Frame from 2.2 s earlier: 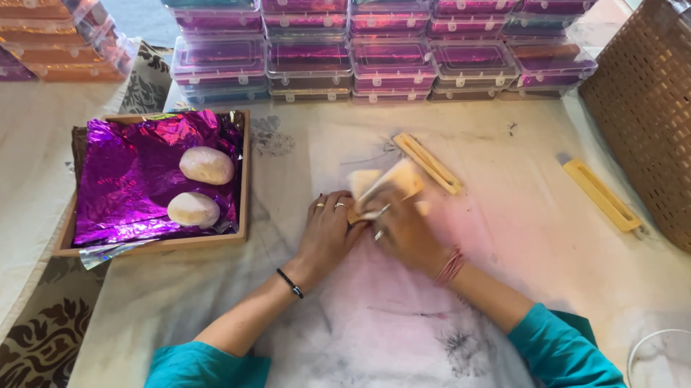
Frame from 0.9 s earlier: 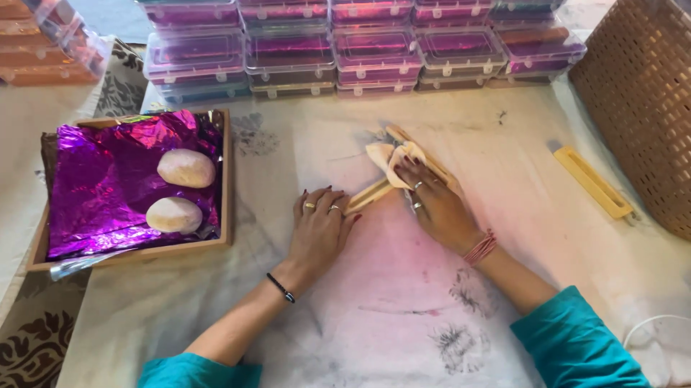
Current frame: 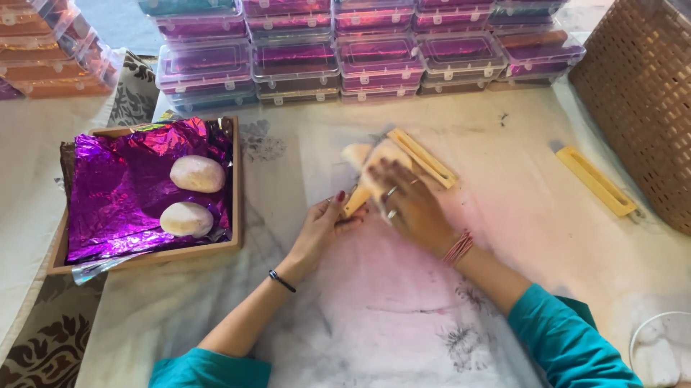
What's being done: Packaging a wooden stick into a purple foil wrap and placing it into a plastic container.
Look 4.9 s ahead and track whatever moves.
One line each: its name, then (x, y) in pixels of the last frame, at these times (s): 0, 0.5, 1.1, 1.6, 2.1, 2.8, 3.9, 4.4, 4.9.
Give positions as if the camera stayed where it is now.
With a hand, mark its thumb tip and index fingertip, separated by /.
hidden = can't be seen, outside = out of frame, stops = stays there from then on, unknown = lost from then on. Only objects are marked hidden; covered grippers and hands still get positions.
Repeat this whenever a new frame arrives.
slotted wooden stick: (368, 186) (382, 192) (381, 191) (351, 202) (347, 188) (378, 206) (375, 193) (374, 193) (371, 199)
cream wiping cloth: (377, 164) (391, 163) (392, 165) (393, 201) (394, 210) (387, 168) (364, 189) (359, 189) (363, 179)
left hand: (338, 193)/(358, 200) (351, 201)/(364, 218) (347, 201)/(361, 220) (366, 213)/(369, 226) (358, 194)/(370, 197) (361, 200)/(375, 196) (354, 200)/(367, 219) (347, 193)/(364, 210) (350, 195)/(367, 202)
right hand: (382, 204)/(367, 175) (395, 197)/(382, 165) (405, 194)/(391, 165) (396, 196)/(391, 185) (396, 197)/(388, 195) (391, 212)/(384, 188) (379, 232)/(367, 208) stops

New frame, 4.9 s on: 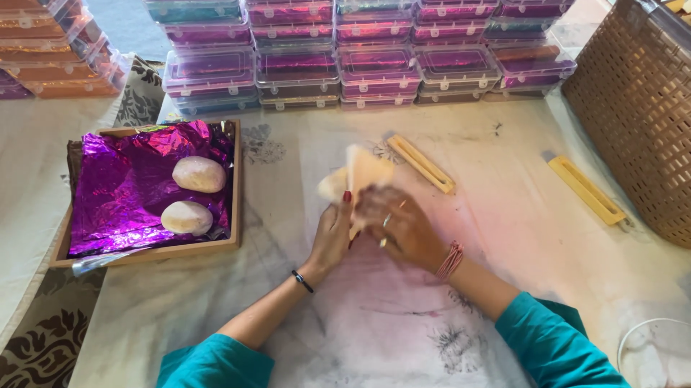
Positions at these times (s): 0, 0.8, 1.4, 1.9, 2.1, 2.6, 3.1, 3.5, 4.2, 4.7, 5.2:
slotted wooden stick: (366, 200) (373, 201) (386, 215) (398, 214) (390, 213) (396, 210) (399, 220) (378, 178) (365, 204) (382, 201) (377, 199)
cream wiping cloth: (357, 180) (359, 188) (406, 206) (433, 201) (411, 202) (414, 193) (401, 196) (380, 205) (396, 206) (376, 198) (373, 195)
left hand: (345, 197)/(362, 204) (357, 202)/(371, 218) (385, 238)/(379, 212) (392, 240)/(380, 237) (391, 239)/(377, 227) (391, 235)/(374, 236) (405, 264)/(376, 247) (383, 242)/(365, 241) (338, 187)/(352, 189) (348, 199)/(363, 195) (345, 199)/(360, 192)
right hand: (369, 228)/(361, 210) (367, 240)/(359, 222) (417, 176)/(411, 177) (464, 158)/(410, 175) (425, 172)/(404, 175) (448, 166)/(416, 167) (427, 174)/(403, 171) (386, 204)/(374, 205) (395, 195)/(392, 207) (373, 225)/(366, 192) (361, 226)/(357, 186)

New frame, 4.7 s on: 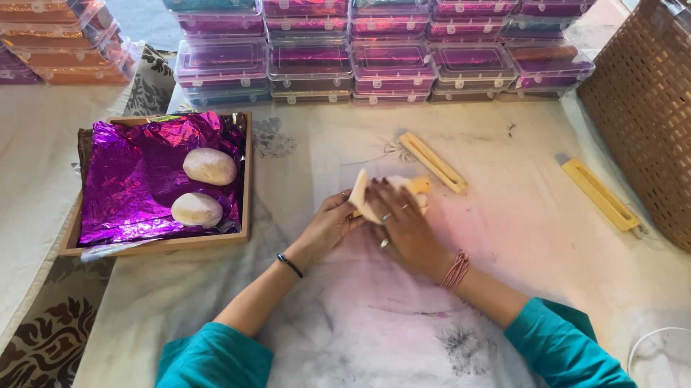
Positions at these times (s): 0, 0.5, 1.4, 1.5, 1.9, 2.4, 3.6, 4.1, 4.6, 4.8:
slotted wooden stick: (389, 198) (384, 197) (365, 202) (368, 203) (381, 205) (375, 201) (400, 197) (330, 165) (317, 168) (317, 168)
slotted wooden stick: (433, 163) (433, 163) (433, 163) (433, 163) (433, 163) (433, 163) (433, 163) (433, 163) (401, 192) (397, 194)
cream wiping cloth: (383, 196) (381, 192) (387, 211) (392, 211) (407, 213) (368, 183) (441, 189) (462, 156) (405, 182) (401, 182)
left hand: (355, 196)/(370, 192) (352, 197)/(367, 189) (347, 192)/(347, 175) (355, 197)/(355, 176) (363, 201)/(363, 179) (360, 202)/(359, 184) (380, 217)/(374, 195) (325, 185)/(308, 172) (352, 205)/(336, 165) (360, 211)/(349, 183)
right hand: (380, 223)/(373, 189) (368, 224)/(365, 184) (392, 213)/(390, 197) (394, 207)/(397, 191) (404, 213)/(392, 203) (382, 217)/(367, 194) (439, 169)/(431, 174) (464, 161)/(471, 145) (418, 198)/(409, 177) (418, 207)/(402, 186)

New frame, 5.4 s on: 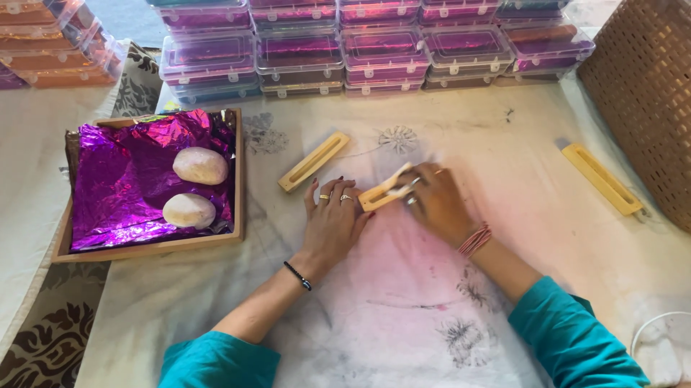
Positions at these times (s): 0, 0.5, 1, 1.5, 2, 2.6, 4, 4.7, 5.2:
slotted wooden stick: (391, 191) (389, 188) (388, 190) (393, 190) (375, 192) (384, 187) (343, 188) (378, 212) (389, 212)
cream wiping cloth: (407, 180) (398, 176) (392, 179) (396, 177) (379, 180) (381, 178) (386, 209) (397, 171) (406, 184)
left hand: (371, 214)/(360, 192) (368, 213)/(355, 192) (370, 215)/(355, 193) (370, 213)/(356, 193) (360, 207)/(352, 200) (360, 215)/(353, 199) (364, 201)/(369, 185) (373, 206)/(382, 222) (385, 240)/(394, 227)
right hand: (405, 202)/(396, 185) (409, 204)/(394, 183) (388, 209)/(377, 185) (390, 209)/(382, 182) (385, 212)/(366, 181) (369, 215)/(359, 178) (386, 198)/(374, 198) (380, 212)/(374, 178) (406, 172)/(404, 176)

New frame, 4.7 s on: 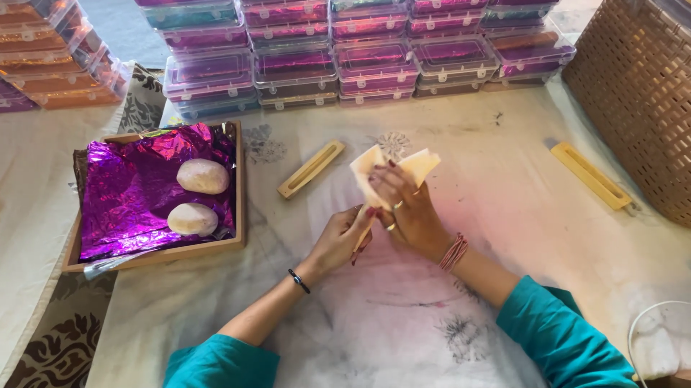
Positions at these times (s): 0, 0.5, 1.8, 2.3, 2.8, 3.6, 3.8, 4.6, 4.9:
slotted wooden stick: (311, 169) (311, 169) (311, 169) (311, 169) (311, 169) (311, 169) (311, 169) (314, 158) (342, 173)
slotted wooden stick: (373, 213) (384, 213) (365, 190) (373, 197) (375, 195) (347, 160) (332, 150) (327, 164) (353, 181)
cream wiping cloth: (391, 175) (400, 188) (374, 187) (372, 207) (377, 204) (461, 152) (461, 156) stops
left hand: (368, 209)/(378, 224) (382, 241)/(390, 229) (351, 193)/(368, 195) (353, 200)/(364, 216) (357, 199)/(367, 200) (330, 181)/(324, 170) (322, 172)/(316, 156) (315, 183)/(303, 162) (332, 196)/(332, 173)
right hand: (376, 215)/(368, 182) (400, 175)/(398, 179) (372, 219)/(363, 199) (372, 237)/(359, 222) (373, 230)/(363, 218) (412, 182)/(412, 166) (413, 180)/(417, 164) (413, 181)/(414, 171) (399, 191)/(397, 163)

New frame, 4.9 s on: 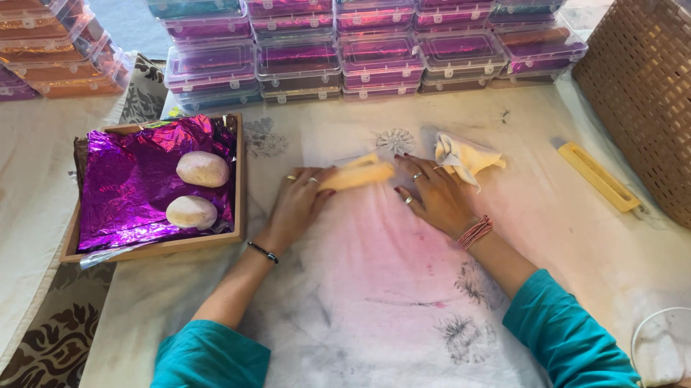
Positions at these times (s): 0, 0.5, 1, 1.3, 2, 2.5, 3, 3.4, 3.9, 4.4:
slotted wooden stick: (343, 169) (376, 190) (370, 186) stops
slotted wooden stick: (354, 177) (376, 184) (370, 179) stops
purple foil sheet: (154, 183) (154, 183) (154, 183) (154, 183) (154, 183) (154, 183) (154, 176) (157, 172) (150, 170) (144, 168)
left hand: (333, 192)/(333, 168) (346, 202)/(343, 175) (337, 195)/(334, 167) (338, 196)/(335, 167) (336, 197)/(327, 167) (94, 142)/(85, 135) (113, 167)/(80, 154) (101, 159)/(96, 158) (78, 152)/(76, 150) (69, 142)/(67, 143)
right hand: (401, 189)/(400, 159) (400, 197)/(398, 172) (400, 190)/(391, 166) stops

